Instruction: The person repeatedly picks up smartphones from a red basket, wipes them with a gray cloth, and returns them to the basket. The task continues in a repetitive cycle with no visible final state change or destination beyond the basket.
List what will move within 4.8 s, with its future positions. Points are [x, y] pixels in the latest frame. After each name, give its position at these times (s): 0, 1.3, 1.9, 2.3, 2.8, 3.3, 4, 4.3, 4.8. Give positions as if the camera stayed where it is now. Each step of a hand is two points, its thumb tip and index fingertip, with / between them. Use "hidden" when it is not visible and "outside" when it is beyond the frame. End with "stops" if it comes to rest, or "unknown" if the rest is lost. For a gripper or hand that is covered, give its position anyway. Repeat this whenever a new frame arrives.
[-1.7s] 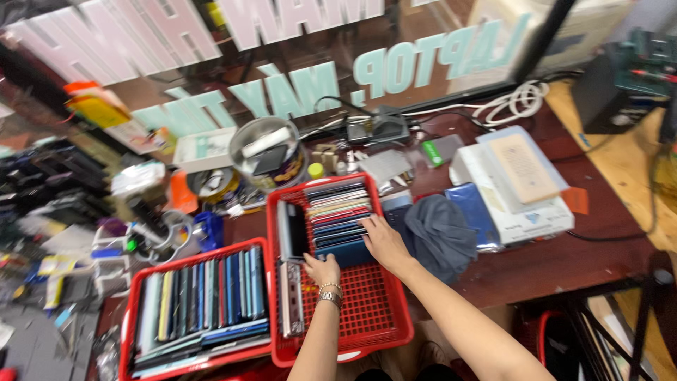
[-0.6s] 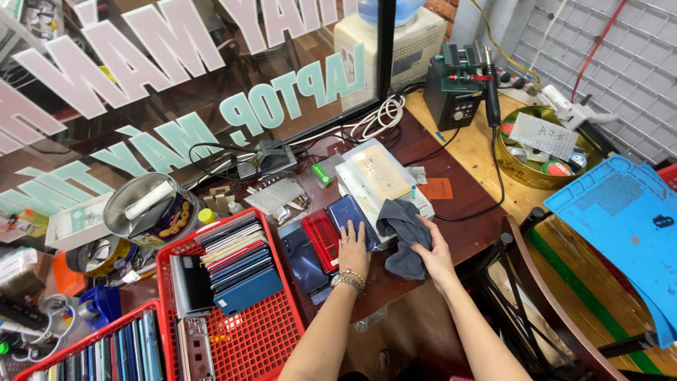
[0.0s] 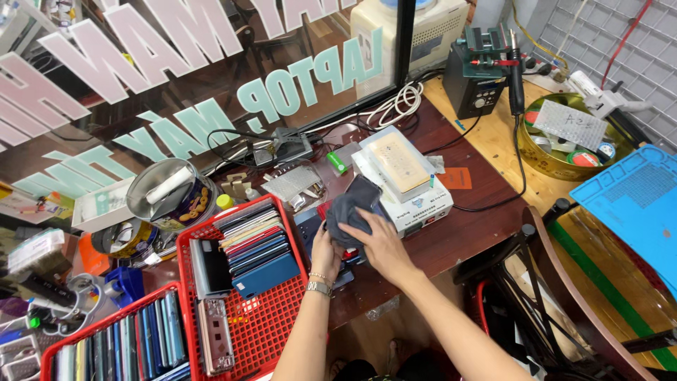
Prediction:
gray cloth: [347, 219] [363, 218] [359, 222] [359, 222] [359, 222] [359, 222] [359, 222] [346, 217] [409, 211]
glossy blue phone back cover: [360, 201] [286, 246] [259, 256] [232, 266] [203, 269] [202, 262] [214, 266] stops
left hand: [332, 228]/[335, 216] [269, 251]/[272, 228] [239, 265]/[244, 242] [209, 277]/[215, 258] [189, 276]/[180, 270] [190, 274]/[186, 271] [231, 237]/[233, 233] [306, 232]/[308, 231] [375, 236]/[366, 216]
right hand: [371, 243]/[347, 226] [325, 236]/[326, 222] [271, 265]/[263, 252] [239, 274]/[232, 261] [204, 287]/[199, 266] [200, 293]/[207, 272] [266, 228]/[270, 203] [344, 232]/[342, 202] [416, 217]/[414, 196]

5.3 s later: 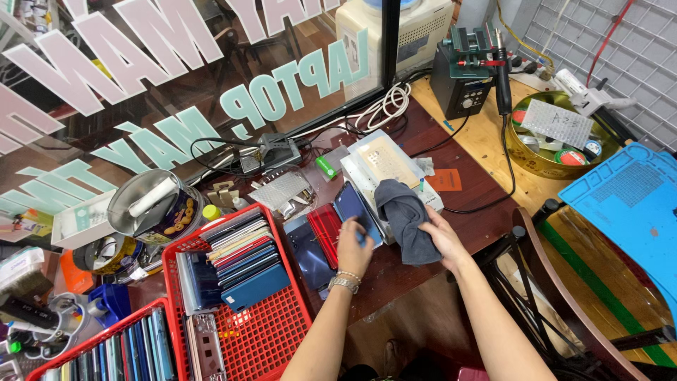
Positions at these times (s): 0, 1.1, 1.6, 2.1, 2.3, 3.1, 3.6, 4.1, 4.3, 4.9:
gray cloth: [406, 220] [347, 213] [353, 226] [353, 226] [353, 226] [358, 218] [378, 220] [377, 219] [377, 219] [369, 223]
navy phone back cover: [358, 215] [285, 245] [271, 270] [247, 301] [245, 304] [260, 293] stops
left hand: [366, 237]/[360, 233] [261, 279]/[259, 258] [243, 292]/[243, 274] [240, 316]/[224, 311] [244, 314]/[225, 311] [331, 247]/[320, 252] [338, 251]/[320, 254] [362, 246]/[310, 225] [358, 245]/[309, 224] [347, 242]/[296, 221]
right hand: [420, 225]/[416, 205] [354, 229]/[340, 209] [294, 253]/[286, 242] [265, 286]/[256, 280] [261, 285]/[255, 281] [370, 227]/[360, 200] [385, 229]/[381, 202] [386, 227]/[383, 202] [387, 228]/[384, 202] [378, 230]/[376, 205]

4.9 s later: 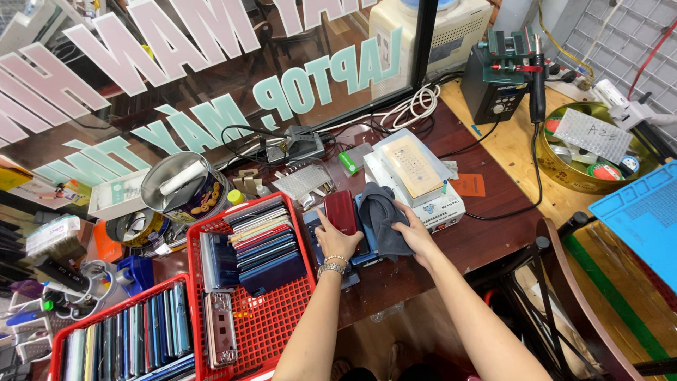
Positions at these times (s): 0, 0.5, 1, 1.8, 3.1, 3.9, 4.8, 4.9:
gray cloth: [383, 219] [356, 196] [338, 220] [356, 226] [382, 193] [364, 189] [365, 217] [365, 217]
red phone back cover: [341, 215] [346, 231] [337, 249] [336, 214] [361, 209] [309, 222] [266, 258] [266, 267]
left hand: [360, 235]/[312, 210] [349, 237]/[348, 223] [328, 243]/[331, 229] [326, 227]/[335, 219] [314, 224]/[318, 219] [281, 213]/[313, 200] [245, 275]/[244, 271] [238, 286]/[234, 284]
right hand: [393, 226]/[392, 201] [372, 225]/[356, 198] [365, 239]/[346, 223] [335, 243]/[360, 210] [377, 216]/[382, 199] [366, 206]/[362, 186] [274, 240]/[273, 231] [277, 256]/[278, 246]

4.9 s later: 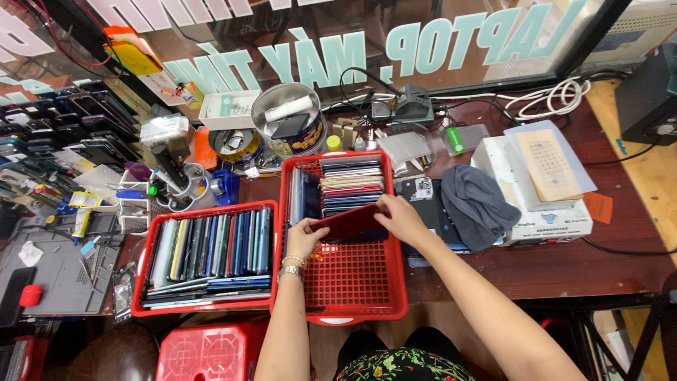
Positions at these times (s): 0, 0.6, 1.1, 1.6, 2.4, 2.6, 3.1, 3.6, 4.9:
gray cloth: [478, 206] [478, 206] [478, 206] [467, 199] [454, 181] [423, 188] [461, 187] [456, 206] [456, 206]
silver phone back cover: [420, 203] [420, 203] [414, 214] [407, 210] [422, 215] [423, 235] [393, 224] [377, 237] hidden
left hand: [326, 231]/[322, 228] [333, 237]/[314, 224] [387, 206]/[387, 196] [407, 207]/[414, 194] [421, 209]/[432, 193] [431, 216]/[442, 204] [396, 227]/[403, 209] [379, 236]/[388, 225] [322, 236]/[308, 220]
right hand: [377, 217]/[380, 207] [376, 230]/[378, 226] [425, 224]/[441, 210] [454, 211]/[463, 185] [484, 200]/[485, 174] [456, 205]/[453, 183] [480, 204]/[483, 182] [391, 211]/[384, 195] [383, 215]/[385, 199]

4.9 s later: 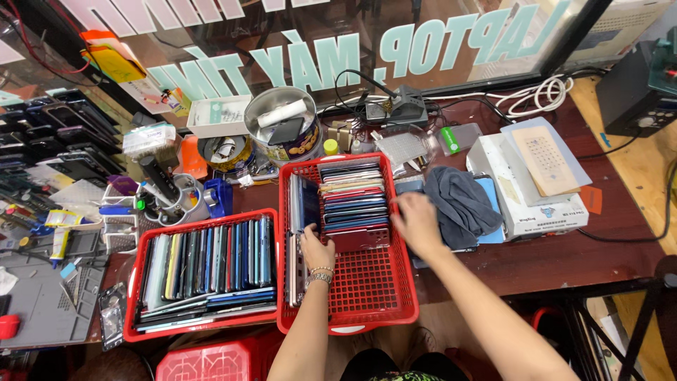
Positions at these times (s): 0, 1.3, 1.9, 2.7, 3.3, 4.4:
gray cloth: [460, 205] [493, 212] [477, 205] [489, 202] [469, 207] [469, 207]
blue phone back cover with white sticker: hidden [448, 197] [469, 207] [458, 210] [418, 206] [352, 234]
left hand: [329, 242]/[314, 227] [441, 207]/[440, 196] [450, 196]/[458, 193] [456, 200]/[454, 176] [412, 201]/[408, 177] [321, 243]/[321, 236]
right hand: [394, 218]/[395, 201] [528, 224]/[520, 200] [504, 190]/[494, 182] [502, 192]/[520, 171] [446, 210]/[433, 206] [365, 229]/[360, 221]

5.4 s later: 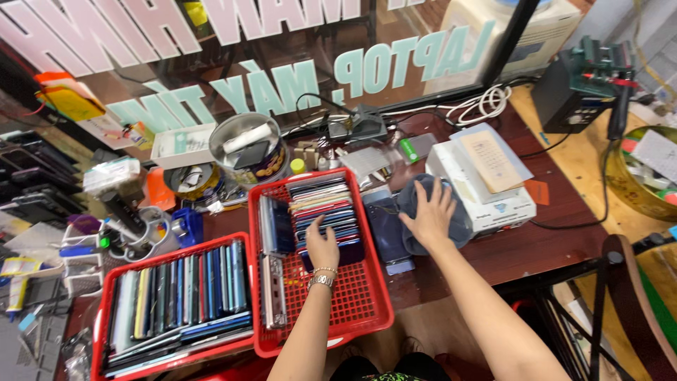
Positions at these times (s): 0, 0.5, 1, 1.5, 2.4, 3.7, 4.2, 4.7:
gray cloth: [434, 214] [455, 199] [450, 196] [454, 202] [454, 202] [454, 202] [454, 202] [438, 201]
small black phone part: hidden [406, 209] [423, 215] [425, 207] [299, 317] hidden [302, 326] [302, 326]
left hand: [328, 226]/[323, 216] [401, 220]/[397, 213] [415, 218]/[424, 206] [414, 215]/[413, 210] [290, 314]/[291, 308] [342, 236]/[342, 236] [410, 207]/[405, 203] [415, 211]/[404, 209]
right hand: [403, 215]/[418, 179] [482, 206]/[486, 180] [484, 201]/[485, 173] [432, 211]/[427, 196] [313, 310]/[311, 306] [350, 238]/[343, 232] [429, 199]/[431, 185] [453, 213]/[453, 177]

